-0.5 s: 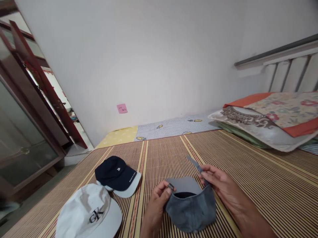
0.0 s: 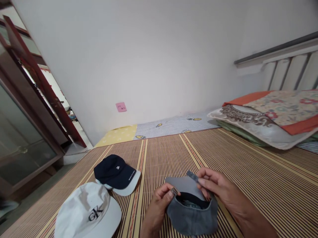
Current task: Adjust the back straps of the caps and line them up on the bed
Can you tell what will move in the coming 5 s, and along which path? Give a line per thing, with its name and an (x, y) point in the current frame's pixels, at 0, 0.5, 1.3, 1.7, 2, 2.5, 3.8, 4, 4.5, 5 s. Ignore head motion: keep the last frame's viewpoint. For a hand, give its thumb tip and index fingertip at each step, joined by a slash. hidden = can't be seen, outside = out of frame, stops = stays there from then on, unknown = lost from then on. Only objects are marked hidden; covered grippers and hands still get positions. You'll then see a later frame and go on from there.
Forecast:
gray baseball cap: (192, 210) (193, 212) (193, 214) (193, 215) (194, 215) (194, 216) (194, 220) (194, 221) (195, 222) (195, 218)
left hand: (174, 190)/(177, 196) (176, 191)/(176, 196) (177, 192)/(179, 197) (177, 191)/(178, 197) (177, 192)/(179, 198) (180, 195)/(181, 203) (186, 198)/(189, 216) (188, 202)/(193, 214) (189, 203)/(188, 206) (189, 203)/(185, 200)
right hand: (195, 178)/(197, 181) (186, 181)/(187, 183) (183, 185)/(185, 188) (183, 186)/(185, 190) (181, 187)/(185, 190) (181, 193)/(184, 195) (180, 198)/(183, 199) (179, 202)/(180, 201) (179, 200)/(172, 195) (188, 190)/(194, 193)

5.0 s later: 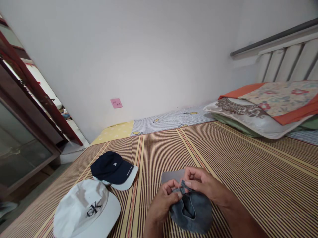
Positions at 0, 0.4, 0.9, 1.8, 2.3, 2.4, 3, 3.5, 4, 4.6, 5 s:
left hand: (184, 194)/(181, 191) (187, 195)/(184, 192) (186, 188)/(183, 191) (185, 188)/(182, 191) (184, 189)/(182, 191) (185, 189)/(182, 191) (186, 191)/(183, 193) (183, 189)/(181, 193) (185, 190)/(183, 194) (182, 190)/(181, 193) (181, 190)/(180, 192)
right hand: (183, 182)/(189, 185) (187, 180)/(191, 183) (187, 183)/(187, 185) (187, 181)/(188, 184) (189, 181)/(188, 182) (189, 182)/(190, 184) (186, 185)/(190, 189) (185, 182)/(184, 185) (186, 185)/(186, 188) (188, 188)/(184, 186) (185, 188)/(182, 187)

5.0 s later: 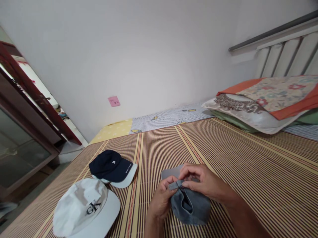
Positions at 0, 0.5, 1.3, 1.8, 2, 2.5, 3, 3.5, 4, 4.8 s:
left hand: (179, 187)/(178, 188) (180, 185)/(179, 189) (173, 177)/(173, 185) (179, 183)/(173, 185) (178, 185)/(173, 188) (176, 184)/(173, 182) (175, 185)/(174, 180) (176, 185)/(176, 181) (184, 187)/(179, 180) (176, 189)/(170, 192)
right hand: (184, 185)/(180, 183) (183, 186)/(182, 186) (183, 187)/(179, 184) (184, 188)/(180, 185) (185, 187)/(180, 184) (184, 188)/(179, 184) (182, 186)/(181, 188) (186, 183)/(185, 186) (185, 183)/(183, 184) (187, 176)/(191, 182)

